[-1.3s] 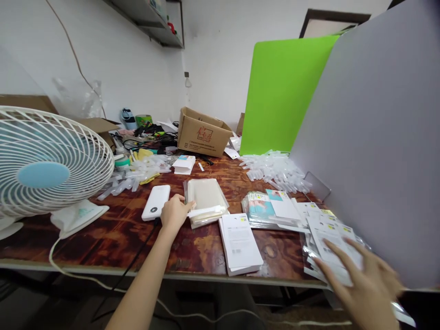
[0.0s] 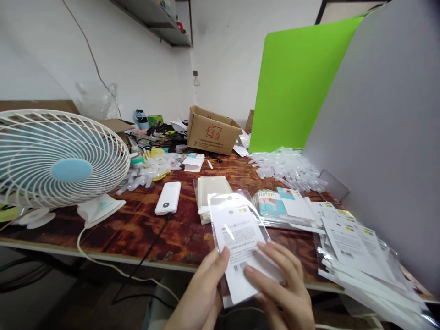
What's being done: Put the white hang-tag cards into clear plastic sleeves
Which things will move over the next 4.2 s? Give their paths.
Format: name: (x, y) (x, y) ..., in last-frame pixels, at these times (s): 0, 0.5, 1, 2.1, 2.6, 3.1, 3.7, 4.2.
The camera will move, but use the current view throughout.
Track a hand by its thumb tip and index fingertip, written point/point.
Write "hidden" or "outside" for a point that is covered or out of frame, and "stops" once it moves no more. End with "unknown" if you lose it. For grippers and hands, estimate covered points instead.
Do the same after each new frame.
white hang-tag card: (241, 251) (299, 242) (362, 249) (362, 249) (362, 249) (362, 249) (362, 249) hidden
clear plastic sleeve: (237, 234) (299, 246) (362, 249) (362, 249) (362, 249) (362, 249) (362, 249) hidden
white hang-tag card: hidden (250, 239) (250, 239) hidden (231, 266) (241, 248) (281, 245) (354, 243)
clear plastic sleeve: hidden (215, 195) (216, 193) (203, 208) (226, 238) (242, 250) (281, 248) (354, 243)
left hand: (230, 245)/(242, 239) (252, 252)/(268, 252) (203, 198)/(200, 203) (204, 217)/(208, 209) (217, 244)/(220, 228) (229, 275)/(237, 254) (259, 254)/(275, 252) (205, 195)/(200, 196)
right hand: (261, 287)/(247, 270) (316, 292)/(317, 269) (312, 265)/(316, 240) unknown

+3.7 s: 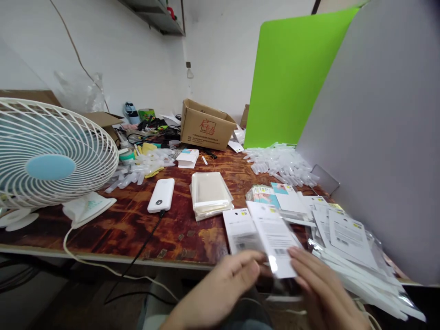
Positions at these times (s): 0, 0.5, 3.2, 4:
white hang-tag card: (275, 238) (344, 234) (344, 234) hidden
clear plastic sleeve: (275, 242) (344, 234) (344, 234) hidden
white hang-tag card: (241, 232) (241, 232) (233, 271) (345, 240)
clear plastic sleeve: (210, 191) (210, 189) (228, 249) (345, 243)
left hand: (253, 249)/(268, 246) (199, 191)/(195, 192) (220, 256)/(226, 245) (225, 213)/(225, 212)
right hand: (298, 277)/(290, 263) (297, 248)/(301, 231) unknown

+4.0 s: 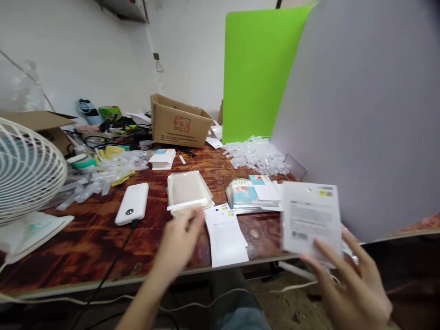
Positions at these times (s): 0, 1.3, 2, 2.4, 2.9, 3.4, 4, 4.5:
white hang-tag card: (227, 238) (209, 278) (218, 262) (220, 233) (240, 228) (317, 224) (310, 220) (310, 220)
clear plastic sleeve: (188, 190) (191, 213) (215, 243) (221, 235) (240, 234) (317, 226) (310, 220) (310, 220)
white hang-tag card: hidden hidden hidden hidden (212, 237) (212, 237) (217, 239) (223, 252)
left hand: (202, 213)/(205, 213) (183, 218)/(194, 205) (195, 253)/(217, 240) (201, 257)/(224, 247) (228, 282)/(247, 268) (172, 192)/(166, 196) (173, 194)/(166, 201) (166, 200)/(167, 210)
right hand: (310, 254)/(322, 241) (235, 303)/(227, 303) (244, 292)/(228, 273) (235, 269)/(229, 250) (251, 265)/(253, 245) (314, 238)/(314, 227) (246, 260)/(229, 255) (251, 286)/(240, 277)

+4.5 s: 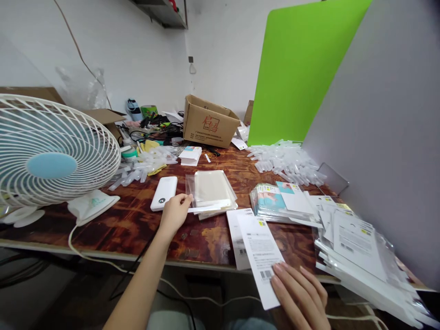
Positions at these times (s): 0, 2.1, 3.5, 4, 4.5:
white hang-tag card: (265, 259) (370, 256) stops
clear plastic sleeve: (208, 192) (370, 256) stops
white hang-tag card: (239, 238) (239, 238) (270, 275) (237, 291) (233, 278)
clear plastic sleeve: hidden (209, 194) (197, 221) (216, 233) (209, 237)
left hand: (193, 194)/(193, 204) (199, 198)/(191, 200) (191, 216)/(195, 208) (207, 225)/(215, 217) (196, 224)/(210, 219)
right hand: (279, 299)/(265, 286) (326, 268)/(334, 247) (286, 306)/(273, 297) outside/(239, 326) unknown

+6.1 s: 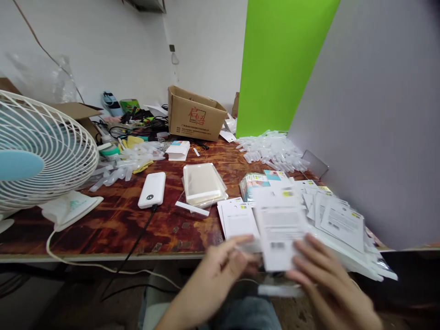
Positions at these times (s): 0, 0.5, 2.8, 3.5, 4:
white hang-tag card: (282, 229) (331, 221) hidden hidden hidden
clear plastic sleeve: (282, 235) (331, 221) hidden hidden hidden
white hang-tag card: (239, 223) (239, 223) hidden (342, 226) (342, 226)
clear plastic sleeve: (195, 197) (199, 194) hidden (342, 226) (342, 226)
white hang-tag card: hidden hidden (243, 231) (240, 234) (225, 269)
clear plastic sleeve: hidden hidden (202, 183) (174, 184) (192, 204)
left hand: (239, 239)/(246, 228) (191, 193)/(186, 189) (194, 188)/(186, 187) (176, 191)/(171, 189) (188, 210)/(198, 197)
right hand: (297, 268)/(296, 258) (276, 251)/(275, 227) unknown

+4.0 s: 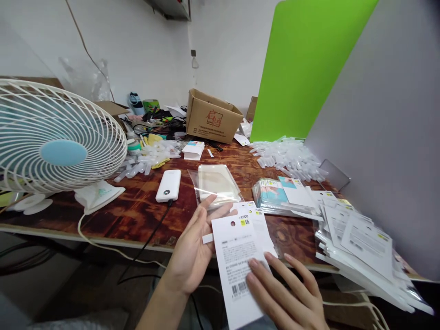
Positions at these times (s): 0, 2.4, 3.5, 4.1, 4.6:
white hang-tag card: (239, 270) (357, 238) (353, 236) stops
clear plastic sleeve: (213, 202) (357, 240) (353, 236) stops
white hang-tag card: hidden (255, 235) (258, 234) (234, 255) (241, 268)
clear plastic sleeve: hidden (216, 181) (205, 187) (212, 203) (198, 201)
left hand: (207, 207)/(215, 195) (209, 184)/(200, 184) (200, 189)/(194, 192) (206, 202)/(203, 196) (205, 204)/(198, 200)
right hand: (268, 303)/(246, 281) (336, 248)/(348, 232) (270, 257)/(261, 250) (253, 287)/(240, 277) (255, 300)/(244, 298)

